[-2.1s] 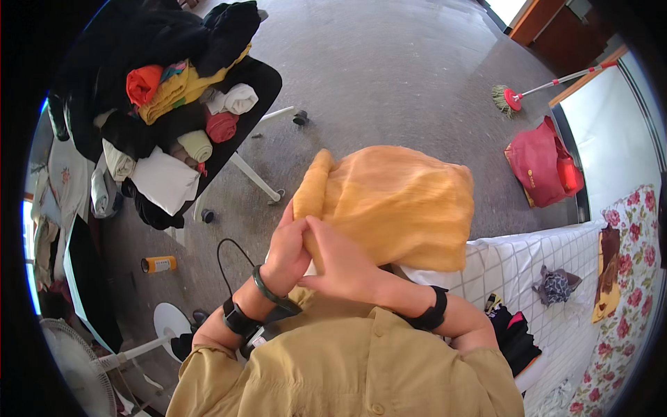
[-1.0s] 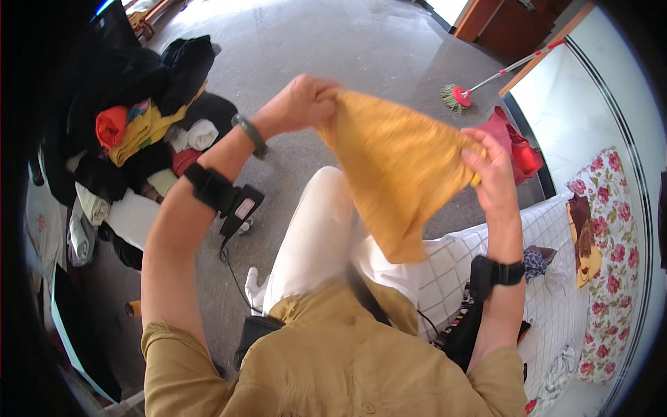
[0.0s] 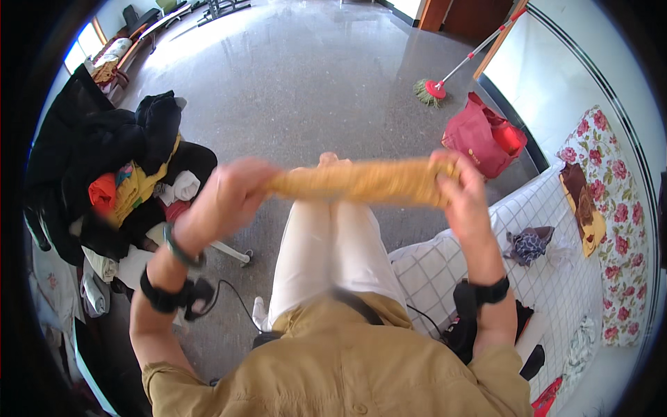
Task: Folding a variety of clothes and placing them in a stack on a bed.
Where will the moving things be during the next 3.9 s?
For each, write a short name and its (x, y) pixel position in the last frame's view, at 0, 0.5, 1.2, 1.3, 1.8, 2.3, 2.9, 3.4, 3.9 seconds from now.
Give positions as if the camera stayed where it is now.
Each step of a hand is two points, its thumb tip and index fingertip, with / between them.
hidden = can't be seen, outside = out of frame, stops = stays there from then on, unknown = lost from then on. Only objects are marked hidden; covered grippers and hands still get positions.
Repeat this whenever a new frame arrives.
orange garment: (360, 182) (336, 255) (338, 249) (339, 245) (344, 247) (336, 242) (335, 244) (340, 241) (329, 248)
left hand: (258, 192)/(276, 177) (283, 297)/(290, 289) (298, 282)/(298, 271) (305, 261)/(305, 245) (333, 186)/(327, 178) (301, 182)/(299, 174) (298, 245)/(297, 226) (303, 250)/(300, 227) (269, 254)/(271, 238)
right hand: (438, 177)/(433, 159) (399, 292)/(394, 290) (365, 306)/(363, 296) (362, 305)/(360, 293) (362, 304)/(361, 294) (363, 305)/(361, 294) (361, 307)/(359, 295) (362, 307)/(362, 295) (351, 310)/(350, 299)

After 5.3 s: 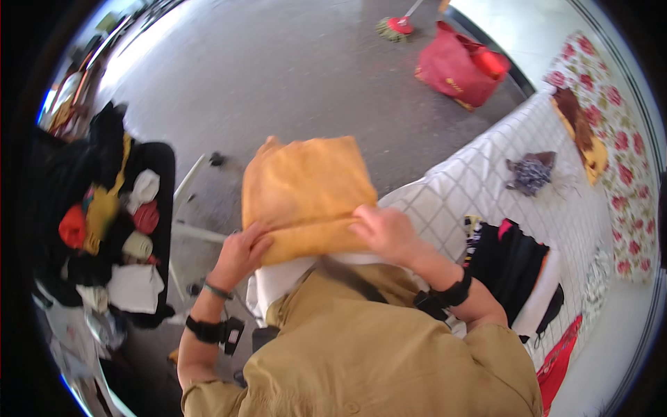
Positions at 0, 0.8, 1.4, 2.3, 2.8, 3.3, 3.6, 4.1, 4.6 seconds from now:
orange garment: (307, 198) (303, 195) (306, 194) (309, 182) (308, 183) (306, 177) (312, 180) (306, 186) (304, 179)
left hand: (268, 242)/(265, 233) (282, 245)/(289, 228) (281, 233)/(279, 223) (261, 233)/(270, 207) (244, 226)/(262, 214) (250, 204)/(249, 198) (284, 218)/(283, 200) (265, 233)/(277, 219) (256, 222)/(269, 199)
right hand: (353, 228)/(358, 219) (359, 231)/(350, 217) (361, 216)/(361, 205) (337, 222)/(334, 211) (330, 219)/(334, 205) (334, 204)/(336, 196) (343, 216)/(337, 202) (362, 215)/(349, 204) (357, 183)/(353, 178)

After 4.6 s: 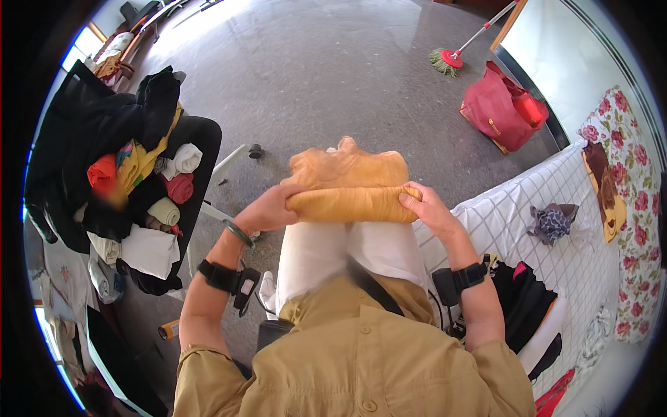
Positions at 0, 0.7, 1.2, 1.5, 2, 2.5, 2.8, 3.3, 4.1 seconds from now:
orange garment: (349, 188) (348, 216) (349, 224) (358, 221) (361, 222) (349, 219) (350, 217) (346, 175) (325, 23)
left hand: (294, 218)/(311, 199) (304, 291)/(315, 278) (315, 265)/(313, 234) (331, 211)/(326, 185) (337, 205)/(327, 200) (295, 234)/(287, 235) (330, 182)/(312, 153) (329, 118)/(324, 119) unknown
right hand: (397, 202)/(393, 197) (422, 269)/(419, 253) (418, 257)/(421, 251) (408, 223)/(408, 216) (403, 227)/(404, 219) (406, 187)/(408, 176) (371, 167)/(383, 157) (388, 114)/(397, 116) unknown

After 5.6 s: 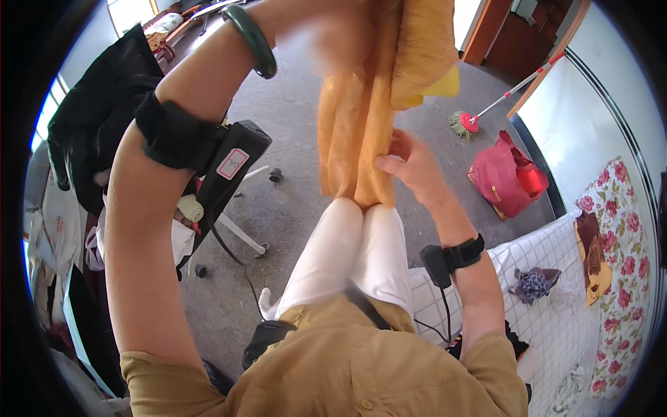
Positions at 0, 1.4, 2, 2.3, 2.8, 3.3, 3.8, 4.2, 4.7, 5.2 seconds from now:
orange garment: (373, 94) (353, 100) (344, 79) (323, 82) (325, 78) (324, 84) (336, 97) (345, 223) (341, 241) (330, 238)
left hand: outside outside outside outside outside outside outside (224, 234)/(228, 226) (264, 270)/(264, 266) (260, 266)/(256, 246)
right hand: (383, 151)/(380, 140) (363, 164)/(363, 159) (328, 162)/(333, 149) (339, 168)/(343, 168) (334, 178)/(339, 165) (335, 171)/(342, 163) (436, 128)/(437, 127) (441, 247)/(440, 246) (460, 267)/(458, 264) (333, 274)/(322, 262)

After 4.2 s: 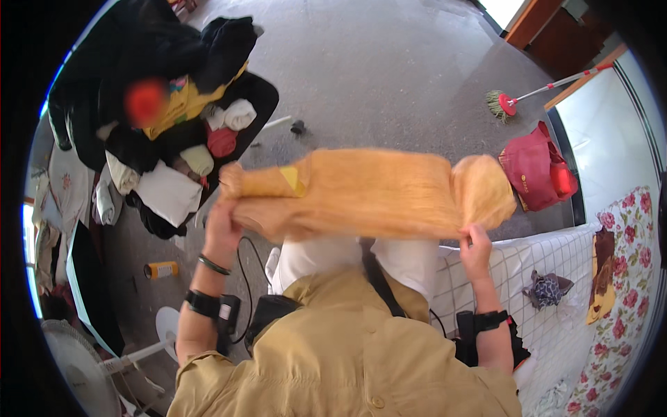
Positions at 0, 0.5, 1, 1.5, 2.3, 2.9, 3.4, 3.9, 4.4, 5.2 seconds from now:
orange garment: (370, 194) (362, 211) (352, 209) (346, 210) (354, 209) stops
left hand: (233, 195)/(238, 185) (275, 234)/(275, 229) (271, 230)/(268, 208) (274, 213)/(278, 202) (279, 243)/(287, 217) (257, 187)/(263, 187) (268, 201)/(270, 192) (281, 185)/(287, 190) (273, 234)/(277, 226) (265, 235)/(271, 216)
right hand: (467, 233)/(466, 232) (481, 257)/(479, 254) (351, 248)/(341, 235) (343, 208)/(340, 208) (349, 193)/(349, 190) (362, 190)/(359, 190) (367, 194)/(369, 201) (366, 198)/(370, 189) (344, 252)/(343, 237) (344, 237)/(344, 233)

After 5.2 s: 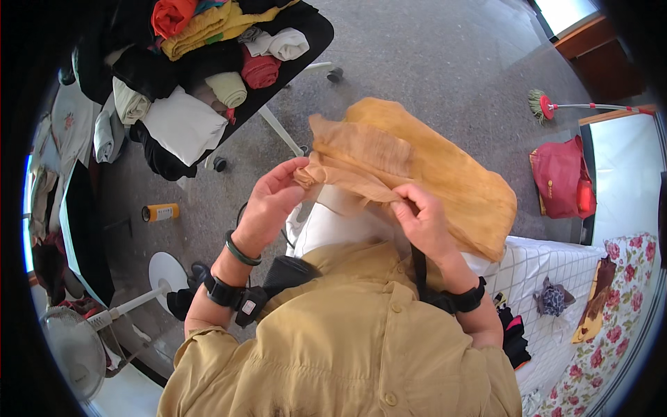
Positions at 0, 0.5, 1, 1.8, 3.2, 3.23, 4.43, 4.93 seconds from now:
orange garment: (415, 175) (423, 169) (417, 171) (416, 164) (427, 173) (430, 172) (439, 180) (457, 185)
left hand: (301, 187)/(311, 164) (315, 171)/(318, 168) (304, 162)/(306, 163) (331, 121)/(331, 124) (331, 159)/(333, 154) (335, 161)/(337, 155) (378, 158)/(373, 134) (400, 170)/(395, 136)
right hand: (393, 204)/(394, 199) (386, 191)/(384, 177) (383, 230)/(388, 219) (429, 147)/(433, 151) (370, 146)/(375, 123) (370, 146)/(376, 123) (358, 187)/(356, 168) (376, 182)/(379, 164)

